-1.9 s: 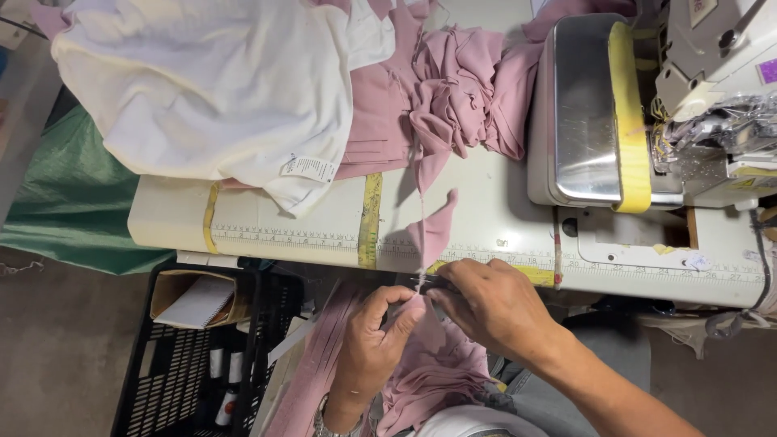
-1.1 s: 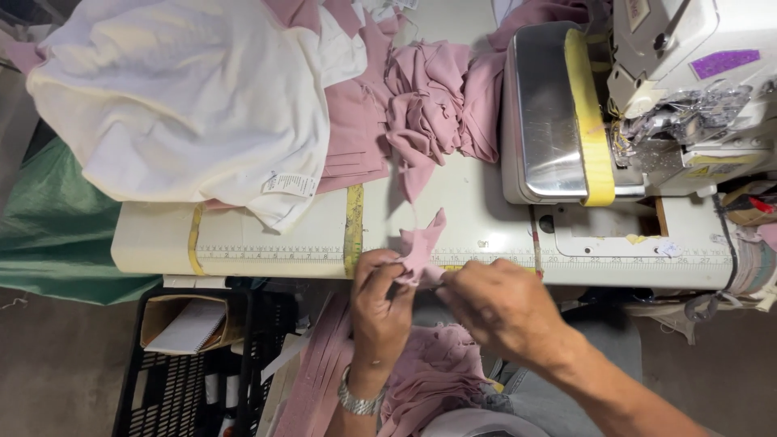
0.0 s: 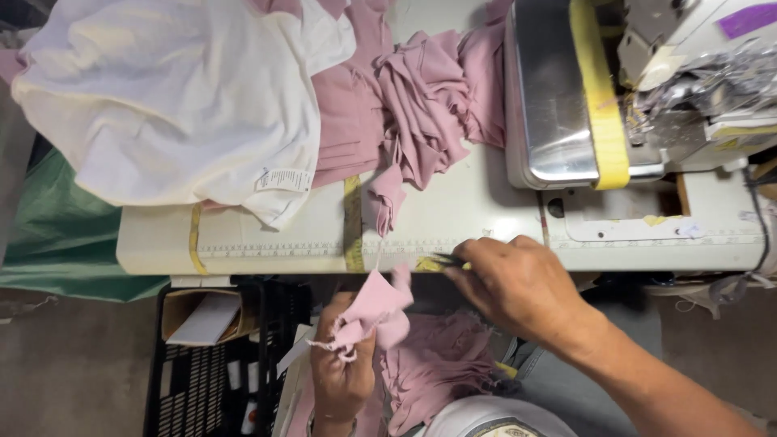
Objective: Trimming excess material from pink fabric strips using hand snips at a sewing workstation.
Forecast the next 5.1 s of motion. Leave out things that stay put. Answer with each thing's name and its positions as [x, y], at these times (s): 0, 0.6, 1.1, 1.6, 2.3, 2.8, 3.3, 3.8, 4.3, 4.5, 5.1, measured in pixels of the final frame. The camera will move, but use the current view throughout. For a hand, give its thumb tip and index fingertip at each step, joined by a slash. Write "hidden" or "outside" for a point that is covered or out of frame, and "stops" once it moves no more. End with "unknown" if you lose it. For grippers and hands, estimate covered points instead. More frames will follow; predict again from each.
black thread snips: [447, 260] [451, 247] [493, 328] [486, 391] [416, 131] [434, 229] [410, 292] [463, 251] [475, 233] [494, 221] [464, 270]
chain of stitched pink fabric strips: [422, 121] [427, 133] [437, 154] [437, 178] [425, 123] [441, 126] stops
bunch of pink fabric pieces: [368, 318] [408, 341] [431, 337] [439, 400] [359, 370] [375, 311] [400, 341] [422, 296] [387, 347] [359, 403] hidden
left hand: [369, 326]/[365, 302] [406, 344]/[417, 330] [410, 337]/[426, 299] [431, 411]/[434, 369] [357, 376]/[379, 368] [373, 329]/[390, 310] [396, 349]/[407, 328] [413, 305]/[423, 281] [377, 377]/[390, 370] [446, 405]/[444, 384] [448, 318]/[422, 284]
right hand: [449, 273]/[464, 263] [452, 251]/[464, 252] [482, 345]/[484, 340] [473, 393]/[474, 381] [418, 134]/[432, 133] [439, 296]/[444, 241] [415, 306]/[424, 291] [470, 265]/[483, 255] [473, 248]/[490, 245] [482, 233]/[498, 211] [451, 281]/[459, 284]

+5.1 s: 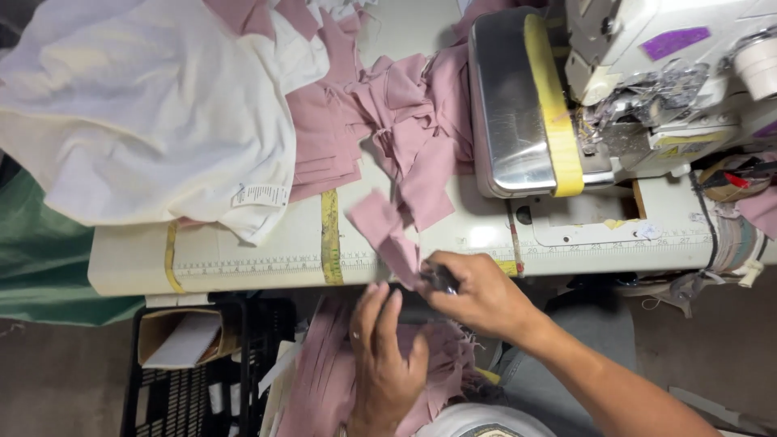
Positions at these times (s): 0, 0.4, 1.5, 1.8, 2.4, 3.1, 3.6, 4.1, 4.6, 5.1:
black thread snips: [439, 279] [448, 279] [397, 269] [391, 270] [406, 189] [371, 297] [416, 256] [393, 285] [408, 245] [447, 214]
bunch of pink fabric pieces: hidden [383, 332] [374, 316] [388, 295] [322, 317] [349, 320] [373, 294] [378, 299] [387, 297] [364, 408]
left hand: [426, 328]/[399, 295] [375, 314]/[375, 301] [376, 327]/[377, 311] [387, 287]/[357, 241] [290, 327]/[302, 327] [360, 319]/[361, 318] [371, 318]/[374, 290] [386, 302]/[369, 257] [374, 310]/[388, 282] [417, 323]/[419, 301]
right hand: [427, 290]/[436, 293] [446, 297]/[448, 269] [401, 283]/[417, 271] [392, 286]/[409, 269] [404, 206]/[419, 199] [375, 311]/[387, 294] [429, 269]/[430, 252] [400, 294]/[411, 284] [405, 258]/[430, 246] [436, 228]/[446, 216]

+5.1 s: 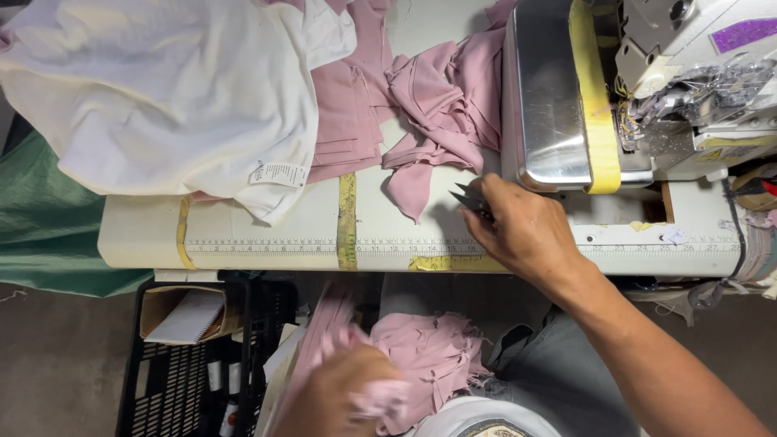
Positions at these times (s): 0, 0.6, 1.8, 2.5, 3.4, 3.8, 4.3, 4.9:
black thread snips: [472, 202] [479, 263] [434, 312] [457, 284] [435, 330] [478, 264] [529, 272] [447, 262]
chain of stitched pink fabric strips: [439, 121] [450, 128] [456, 152] [457, 122] [448, 127] [453, 123] [454, 128] [454, 121]
bunch of pink fabric pieces: hidden hidden [403, 330] [422, 321] [412, 372] [428, 318] [393, 310] [420, 325]
left hand: [435, 311]/[437, 289] [466, 368]/[442, 320] [400, 330]/[405, 332] [419, 327]/[422, 315] [418, 379]/[415, 363] [421, 323]/[435, 312] [375, 326]/[375, 307] [420, 331]/[415, 306]
right hand: [460, 216]/[471, 204] [461, 277]/[475, 282] [447, 327]/[447, 307] [462, 298]/[476, 288] [438, 344]/[445, 329] [478, 279]/[485, 282] [507, 284]/[521, 264] [451, 277]/[470, 276]

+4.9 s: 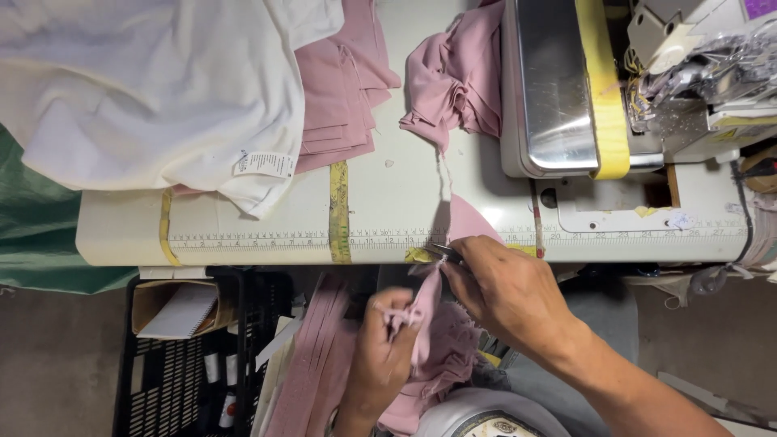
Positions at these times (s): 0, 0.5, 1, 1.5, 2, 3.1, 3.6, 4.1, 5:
black thread snips: [443, 252] [495, 207] [441, 164] [434, 202] [458, 202] [497, 306] [472, 274] [444, 277] [452, 267]
chain of stitched pink fabric strips: [449, 103] [449, 95] [443, 92] [443, 92] [443, 92] [459, 123] [446, 116] [457, 111] [460, 118]
bunch of pink fabric pieces: [415, 318] [425, 279] [451, 237] [413, 282] [456, 349] hidden hidden hidden hidden
bunch of pink fabric pieces: hidden hidden hidden hidden hidden hidden [391, 306] [415, 300] [429, 282]
left hand: [416, 324]/[411, 298] [429, 277]/[433, 264] [454, 244]/[459, 237] [399, 302]/[418, 282] [467, 373]/[471, 330] [474, 321]/[461, 282] [385, 322]/[384, 293] [424, 301]/[402, 261] [432, 277]/[432, 232]
right hand: [447, 269]/[467, 267] [500, 225]/[525, 224] [455, 189]/[457, 171] [446, 218]/[447, 204] [453, 216]/[458, 183] [490, 309]/[471, 298] [475, 292]/[467, 263] [450, 287]/[456, 279] [460, 277]/[467, 271]

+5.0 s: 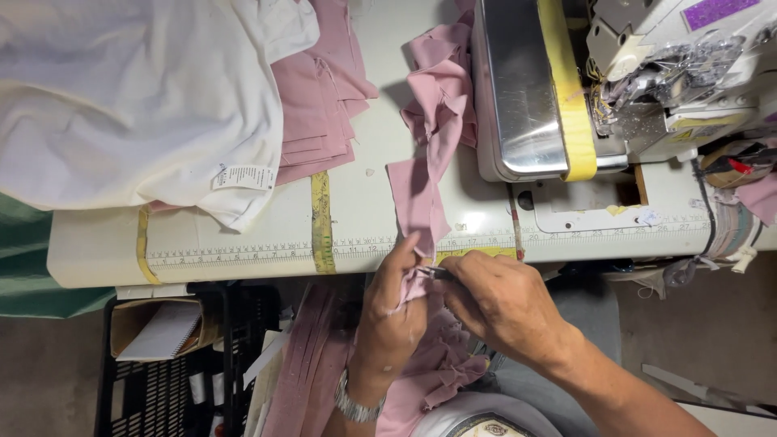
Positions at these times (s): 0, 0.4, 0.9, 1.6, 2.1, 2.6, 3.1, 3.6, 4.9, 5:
black thread snips: [435, 272] [454, 239] [441, 272] [456, 234] [448, 228] [480, 353] [411, 186] [416, 292] [402, 293] [417, 285]
chain of stitched pink fabric strips: [435, 127] [440, 134] [434, 131] [430, 135] [423, 121] [430, 153] [429, 144] [428, 157] [426, 140] [427, 136]
bunch of pink fabric pieces: [413, 288] [417, 298] [424, 277] [400, 361] [440, 368] hidden hidden hidden hidden hidden
bunch of pink fabric pieces: hidden hidden hidden hidden hidden hidden [418, 303] [387, 322] [393, 302] [396, 292]
left hand: [416, 283]/[413, 238] [421, 322]/[418, 286] [421, 282]/[436, 244] [389, 358]/[399, 356] [430, 416]/[459, 356] [426, 272]/[451, 256] [416, 292]/[424, 302] [386, 319]/[392, 315] [392, 296]/[402, 276] [395, 298]/[393, 285]
right hand: [443, 281]/[449, 276] [457, 252]/[470, 244] [447, 280]/[453, 279] [461, 247]/[472, 245] [443, 240]/[454, 236] [468, 360]/[463, 354] [429, 197]/[418, 173] [424, 307]/[416, 278] [419, 305]/[423, 302] [427, 292]/[429, 294]

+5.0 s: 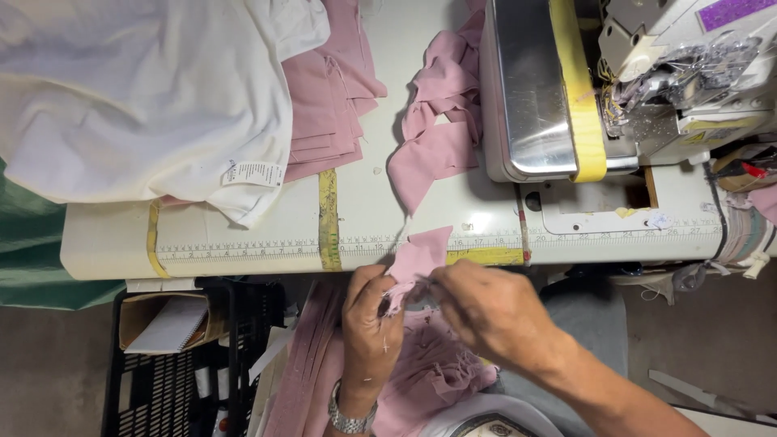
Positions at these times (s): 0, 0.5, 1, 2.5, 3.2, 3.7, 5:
black thread snips: [425, 283] [402, 229] [419, 172] [434, 296] [450, 272] [461, 257] [474, 211]
chain of stitched pink fabric strips: [437, 134] [432, 130] [434, 123] [441, 178] [417, 186] [425, 195] [417, 184]
bunch of pink fabric pieces: [403, 289] [401, 288] [443, 362] hidden hidden hidden hidden
bunch of pink fabric pieces: hidden hidden hidden hidden [399, 301] [420, 308] hidden
left hand: [402, 295]/[401, 282] [399, 308]/[394, 293] [455, 390]/[461, 372] [430, 278]/[439, 267] [390, 315]/[395, 309] [406, 307]/[393, 262] unknown
right hand: [435, 289]/[437, 291] [410, 241]/[428, 237] [437, 185]/[423, 155] [444, 307]/[455, 306] [429, 250]/[434, 243] [456, 276]/[441, 253] [469, 225]/[474, 204]

